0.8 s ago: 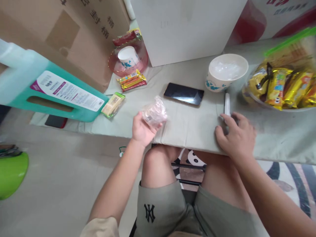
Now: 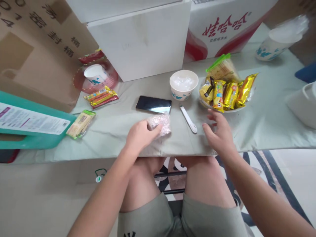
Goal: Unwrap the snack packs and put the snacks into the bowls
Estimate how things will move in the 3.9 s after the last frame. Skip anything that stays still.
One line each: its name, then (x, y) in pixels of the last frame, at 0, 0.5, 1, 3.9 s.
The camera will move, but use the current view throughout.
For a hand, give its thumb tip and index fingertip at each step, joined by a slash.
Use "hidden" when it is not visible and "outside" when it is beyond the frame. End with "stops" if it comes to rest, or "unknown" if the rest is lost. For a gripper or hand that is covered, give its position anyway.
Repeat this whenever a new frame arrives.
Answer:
paper bowl holding crumpled plastic: (184, 86) (185, 82) (211, 63) (259, 46)
clear bowl of yellow and green snack packs: (226, 90) (226, 90) (237, 88) (238, 94)
left hand: (161, 125)/(152, 133) (181, 99)/(177, 85) (211, 79)/(203, 75) (235, 79)/(238, 75)
right hand: (204, 124)/(206, 111) (221, 117)/(224, 115) (244, 107)/(243, 107) (250, 78)/(253, 76)

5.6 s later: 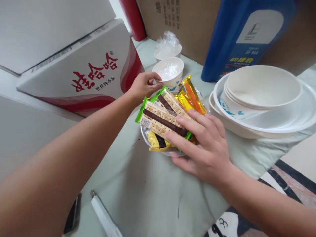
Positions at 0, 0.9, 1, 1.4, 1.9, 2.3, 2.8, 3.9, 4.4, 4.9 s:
paper bowl holding crumpled plastic: (168, 74) (174, 41) (174, 41) (174, 41) (172, 34) (161, 33) (161, 33) hidden hidden hidden
paper bowl holding crumpled plastic: (168, 51) (168, 51) (168, 51) (168, 51) (155, 31) (147, 28) (147, 28) hidden hidden hidden
clear bowl of yellow and green snack packs: (173, 122) (174, 116) (174, 116) (180, 86) (165, 56) (163, 59) stops
left hand: (167, 83)/(159, 84) (167, 152)/(178, 117) (180, 162)/(192, 121) (186, 111)/(189, 80) (180, 69)/(173, 42) (185, 69)/(175, 30) outside outside outside outside
right hand: (172, 145)/(162, 133) (170, 146)/(162, 131) (174, 147)/(167, 133) (191, 159)/(196, 165) (190, 158)/(196, 166) (186, 158)/(190, 161) (191, 163)/(200, 168) (187, 188)/(197, 205) unknown

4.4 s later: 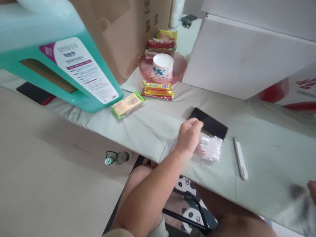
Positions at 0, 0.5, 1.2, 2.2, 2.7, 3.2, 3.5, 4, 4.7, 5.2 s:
small pale pink snack packets: (209, 147) (209, 147) (209, 147) (209, 147) (209, 147) (209, 147) (209, 147) (209, 147) (210, 143) (207, 130)
clear plastic wrap: (209, 147) (209, 147) (209, 147) (209, 147) (209, 147) (209, 147) (209, 147) (209, 147) (210, 143) (207, 130)
white utility knife: (240, 159) (240, 159) (240, 159) (240, 159) (240, 159) (240, 159) (240, 159) (240, 159) (243, 151) (257, 154)
empty white paper bowl with teal print: (162, 67) (162, 68) (222, 84) (160, 99) (146, 97) (175, 95) (213, 83) (256, 111) stops
pink translucent bowl with gold rim: (162, 70) (162, 70) (162, 70) (162, 62) (188, 56) (286, 112) (315, 141) (315, 139) (305, 133) (305, 133)
left hand: (199, 124)/(193, 132) (163, 110)/(154, 117) (170, 100)/(174, 101) (144, 99)/(148, 92) (136, 103)/(135, 95) (173, 95)/(175, 89) (236, 91)/(234, 87) (282, 113)/(262, 113) (248, 135)/(241, 130) (232, 144)/(222, 126)

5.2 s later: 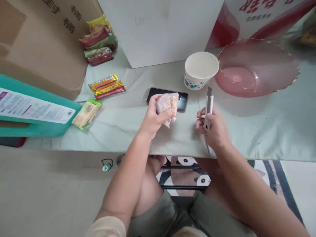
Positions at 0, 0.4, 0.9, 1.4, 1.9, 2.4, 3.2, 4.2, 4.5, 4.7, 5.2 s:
small pale pink snack packets: (167, 107) (192, 117) (180, 103) (166, 95) (191, 113) (176, 113) (188, 129) (183, 116) (187, 118) (188, 120) (178, 114)
clear plastic wrap: (167, 107) (192, 116) (179, 102) (165, 94) (190, 113) (177, 120) (184, 136) (183, 118) (188, 118) (190, 121) (183, 113)
white utility knife: (209, 111) (212, 109) (205, 119) (207, 113) (239, 114) stops
left hand: (178, 113)/(169, 98) (194, 115)/(190, 105) (184, 101)/(179, 96) (167, 93)/(165, 86) (194, 107)/(189, 105) (172, 95)/(175, 97) (190, 136)/(196, 112) (194, 119)/(186, 100) (199, 127)/(192, 102) (201, 126)/(194, 103) (183, 109)/(181, 93)
right hand: (203, 115)/(199, 115) (199, 117)/(196, 112) (203, 112)/(198, 127) (203, 118)/(202, 128) (207, 118)/(211, 103) (208, 126)/(202, 126) (225, 105)/(217, 110) (201, 116)/(200, 122) (197, 119)/(200, 119) (204, 113)/(204, 120) (215, 105)/(215, 106)

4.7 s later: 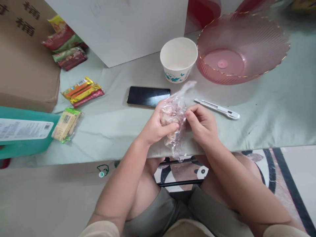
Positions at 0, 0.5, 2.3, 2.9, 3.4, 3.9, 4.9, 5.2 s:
small pale pink snack packets: (171, 120) (159, 115) (171, 116) (183, 114) (258, 44) (228, 58) stops
clear plastic wrap: (176, 118) (168, 111) (168, 114) (143, 110) (150, 109) (158, 125) (173, 103) (174, 113)
left hand: (181, 126)/(174, 101) (159, 111)/(157, 92) (149, 101)/(158, 98) (130, 97)/(135, 92) (133, 97)/(136, 89) (140, 99)/(154, 100) (135, 86)/(133, 97) (140, 86)/(139, 99)
right hand: (184, 111)/(186, 119) (195, 101)/(197, 100) (177, 115)/(173, 116) (188, 110)/(183, 109) (226, 59)/(220, 47) (169, 129)/(173, 108) (212, 100)/(216, 97) (215, 103)/(224, 88)

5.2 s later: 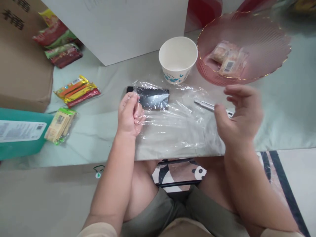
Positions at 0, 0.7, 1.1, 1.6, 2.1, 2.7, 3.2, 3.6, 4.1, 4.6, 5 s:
clear plastic wrap: (173, 115) (172, 124) (181, 119) (179, 121) (185, 119) (183, 119) (179, 119) (181, 119) (175, 123) (182, 114) (189, 113)
left hand: (137, 88)/(136, 100) (136, 93)/(137, 108) (143, 95)/(140, 105) (136, 91)/(135, 102) (148, 100)/(143, 105) (142, 98)/(138, 103) (135, 97)/(133, 103) (141, 98)/(137, 103) (141, 96)/(136, 103) (145, 99)/(141, 105) (145, 105)/(138, 102)
right hand: (214, 106)/(224, 91) (203, 106)/(201, 105) (234, 89)/(234, 91) (215, 98)/(207, 103) (234, 91)/(224, 96) (209, 104)/(208, 102) (213, 97)/(211, 102) (227, 92)/(220, 94) (204, 102)/(203, 107) (236, 85)/(223, 95) (262, 93)/(252, 98)

